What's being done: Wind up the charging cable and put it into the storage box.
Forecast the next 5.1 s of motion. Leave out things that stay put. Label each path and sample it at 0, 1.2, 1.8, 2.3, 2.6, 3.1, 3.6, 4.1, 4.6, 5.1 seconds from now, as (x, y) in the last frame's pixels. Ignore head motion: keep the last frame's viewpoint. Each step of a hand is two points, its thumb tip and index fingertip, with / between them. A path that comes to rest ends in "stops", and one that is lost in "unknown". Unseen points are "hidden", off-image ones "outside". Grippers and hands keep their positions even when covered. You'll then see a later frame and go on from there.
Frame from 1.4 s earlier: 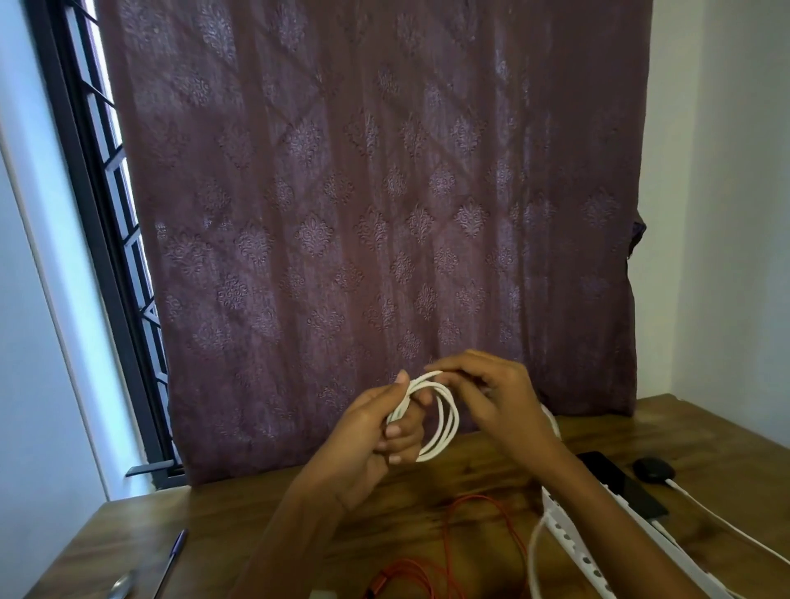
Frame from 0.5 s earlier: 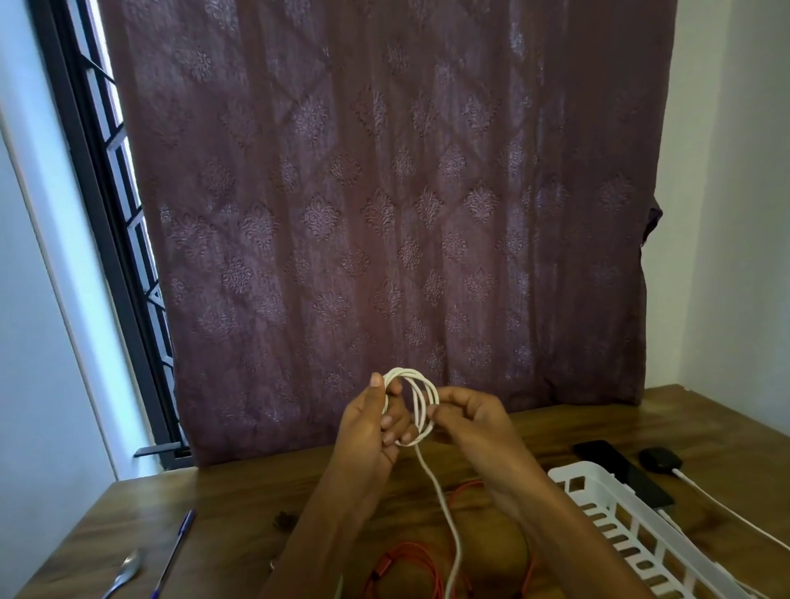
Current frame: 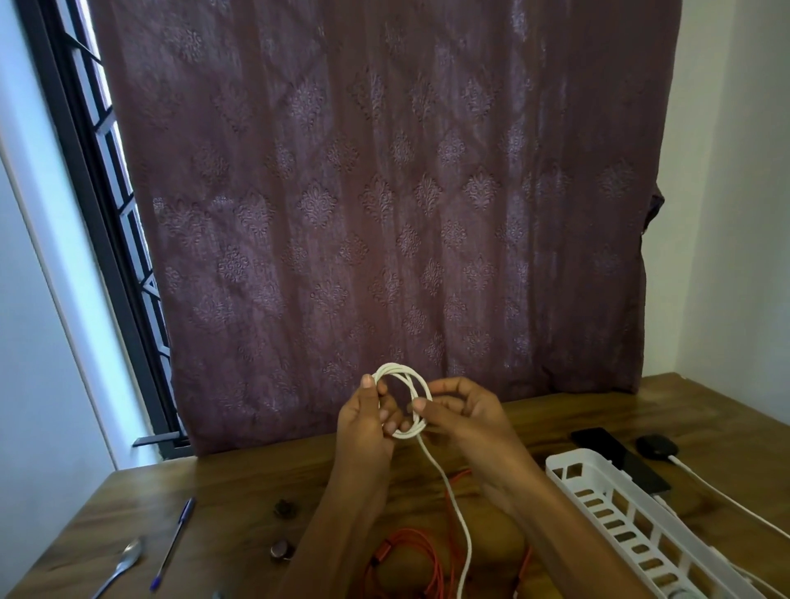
white charging cable: (404, 400) (414, 402) (411, 418) (379, 406) (386, 407) (435, 430) (437, 453) (441, 455) (443, 454) (432, 445)
left hand: (367, 373)/(395, 392) (383, 388)/(413, 410) (378, 399)/(404, 422) (344, 398)/(372, 411) (353, 399)/(378, 412) (402, 406)/(424, 402) (421, 422)/(428, 407) (421, 431)/(431, 413) (416, 429)/(440, 405) (411, 428)/(429, 400)
right hand: (410, 402)/(417, 390) (435, 406)/(428, 426) (459, 394)/(472, 417) (494, 408)/(474, 415) (470, 428)/(454, 429) (455, 406)/(440, 431) (450, 423)/(446, 421) (448, 438)/(447, 430) (449, 425)/(451, 416) (448, 437)/(457, 436)

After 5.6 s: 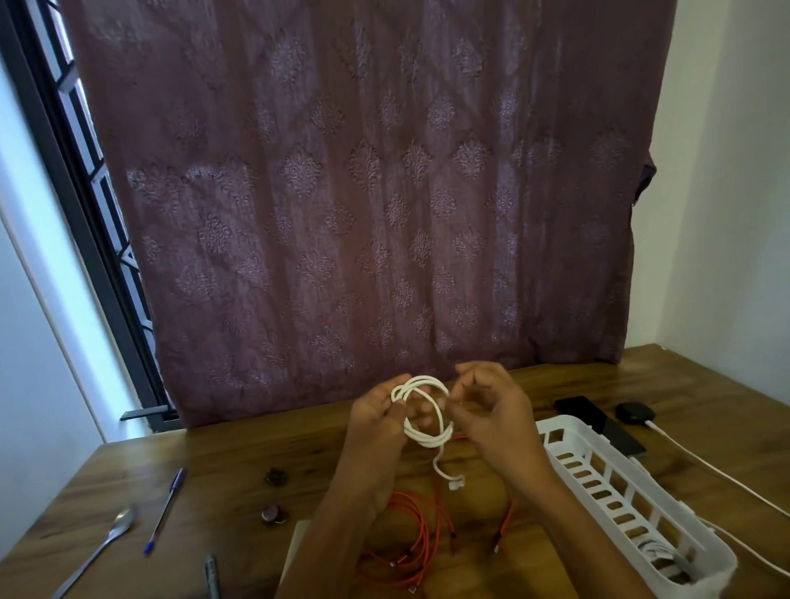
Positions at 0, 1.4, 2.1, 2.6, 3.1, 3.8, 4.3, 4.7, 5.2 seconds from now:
white charging cable: (423, 411) (414, 408) (427, 427) (436, 440) (421, 415) (416, 414) (416, 419) (414, 415) (445, 437)
left hand: (409, 403)/(422, 380) (388, 400)/(399, 370) (411, 420)/(395, 372) (424, 416)/(425, 395) (399, 394)/(398, 384) (387, 399)/(388, 389) (394, 398)/(398, 395) (398, 401)/(403, 401) (427, 421)/(409, 372)
right hand: (443, 405)/(448, 403) (455, 391)/(449, 398) (449, 394)/(427, 396) (434, 390)/(432, 399) (437, 374)/(426, 379) (426, 386)/(418, 382) (445, 387)/(444, 427) (451, 386)/(466, 425) (447, 405)/(435, 404)

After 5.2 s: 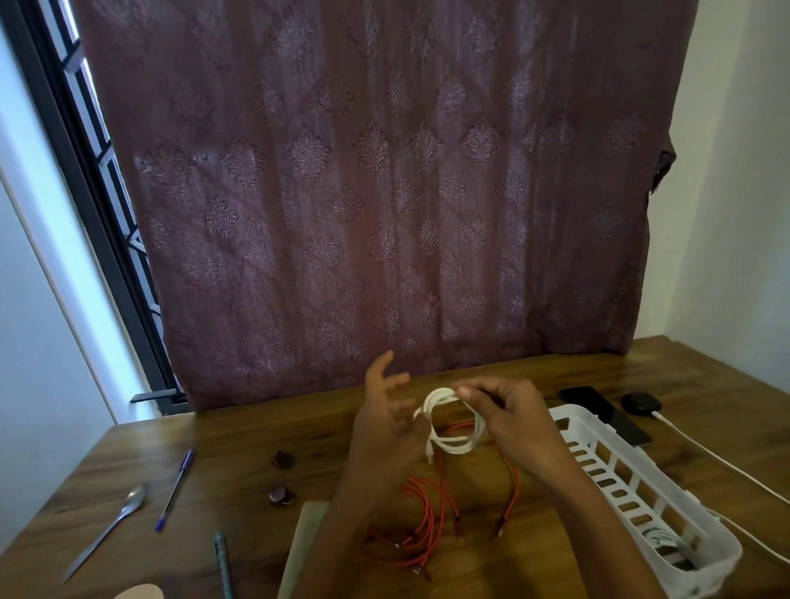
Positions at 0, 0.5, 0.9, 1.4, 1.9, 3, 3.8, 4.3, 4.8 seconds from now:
white charging cable: (452, 421) (427, 416) (427, 418) (441, 414) (427, 419) (427, 435) (437, 431) (443, 422) (494, 415)
left hand: (434, 406)/(416, 356) (418, 389)/(433, 388) (414, 393)/(422, 388) (419, 394)/(427, 382) (410, 404)/(419, 386) (404, 414)/(412, 400) (418, 411)/(425, 395) (430, 414)/(433, 392) (476, 409)/(482, 389)
right hand: (454, 390)/(442, 388) (458, 390)/(448, 379) (441, 417)/(453, 398) (455, 404)/(440, 402) (446, 409)/(439, 439) (480, 406)/(473, 394) (443, 422)/(466, 402) (461, 418)/(448, 405) (528, 418)/(532, 407)

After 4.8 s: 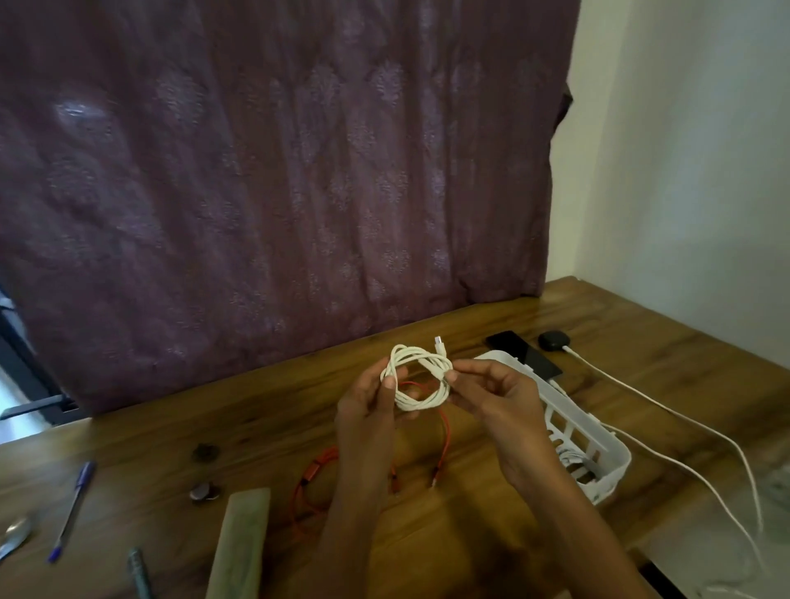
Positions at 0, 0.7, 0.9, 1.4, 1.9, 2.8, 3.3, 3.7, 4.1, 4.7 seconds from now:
white charging cable: (417, 377) (536, 412) (534, 418) (533, 430) stops
red multi-head charging cable: (333, 479) (333, 479) (333, 479) (333, 479) (333, 479) (342, 487) (336, 386) (364, 315) (371, 244) (367, 227)
left hand: (397, 375)/(403, 354) (515, 408)/(511, 396) (515, 416)/(513, 408) (518, 424)/(508, 417) (452, 449)/(437, 437) (322, 523)/(319, 499) (340, 402)/(342, 385) (371, 309)/(388, 324) (350, 190)/(390, 210) (359, 209)/(374, 235)
right hand: (448, 377)/(452, 364) (559, 403)/(553, 399) (554, 400)/(548, 400) (549, 420)/(546, 409) (474, 425)/(474, 420) (342, 460)/(356, 458) (340, 364)/(353, 362) (376, 277)/(377, 274) (362, 305)/(356, 313) (408, 221)/(390, 218)

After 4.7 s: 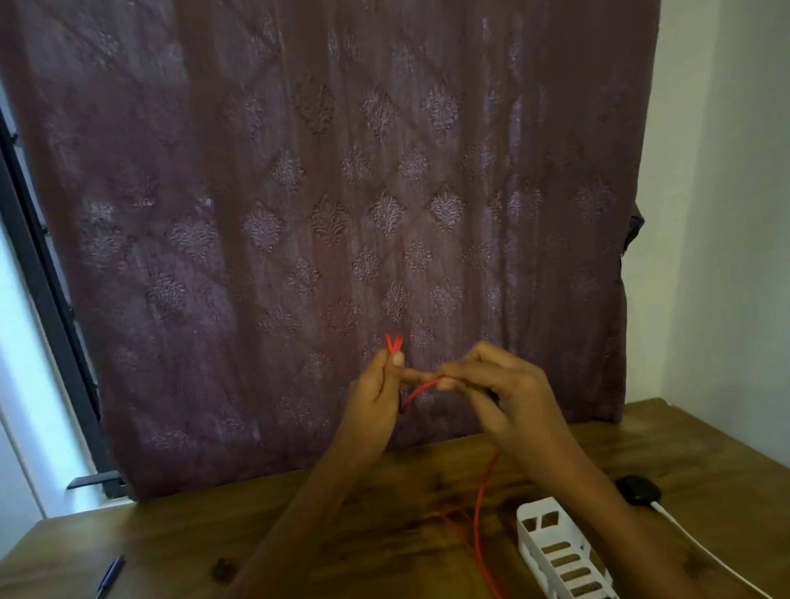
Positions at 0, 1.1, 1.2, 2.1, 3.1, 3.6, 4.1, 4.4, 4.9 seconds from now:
red multi-head charging cable: (402, 377) (354, 343) (354, 354) (391, 347) (436, 400) (367, 363) (433, 431) (457, 441) (445, 440)
left hand: (400, 347)/(414, 374) (376, 325)/(382, 332) (386, 345)/(386, 347) (369, 307)/(412, 313) (422, 352)/(470, 379) (382, 348)/(394, 344) (442, 406)/(457, 430) (440, 381)/(485, 425) (415, 388)/(439, 424)
right hand: (444, 377)/(427, 368) (425, 431)/(403, 428) (418, 401)/(397, 399) (424, 409)/(408, 405) (463, 350)/(444, 339) (416, 442)/(401, 441) (460, 384)/(437, 390) (462, 377)/(447, 374) (445, 418)/(433, 401)

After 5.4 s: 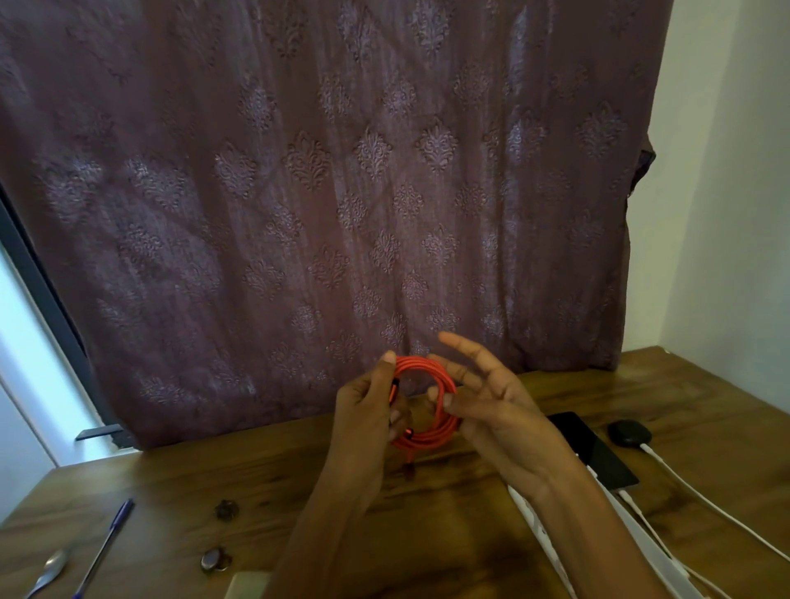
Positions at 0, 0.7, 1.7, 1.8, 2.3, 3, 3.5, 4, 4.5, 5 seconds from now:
red multi-head charging cable: (425, 403) (427, 400) (459, 420) (458, 421) (464, 405) (454, 403) (457, 405) (441, 399) (445, 412) (432, 410)
left hand: (393, 352)/(407, 400) (392, 357)/(409, 399) (425, 373)/(450, 378) (451, 377)/(467, 383) (446, 364)/(463, 370) (422, 367)/(439, 372) (423, 370)/(433, 376) (414, 369)/(421, 371) (425, 380)/(424, 370) (419, 382)/(409, 369)
right hand: (435, 405)/(430, 337) (466, 356)/(475, 399) (475, 372)/(455, 391) (470, 372)/(455, 385) (489, 369)/(464, 382) (471, 390)/(477, 376) (465, 399)/(472, 372) (457, 409)/(442, 406) (470, 393)/(483, 428) (476, 386)/(483, 417)

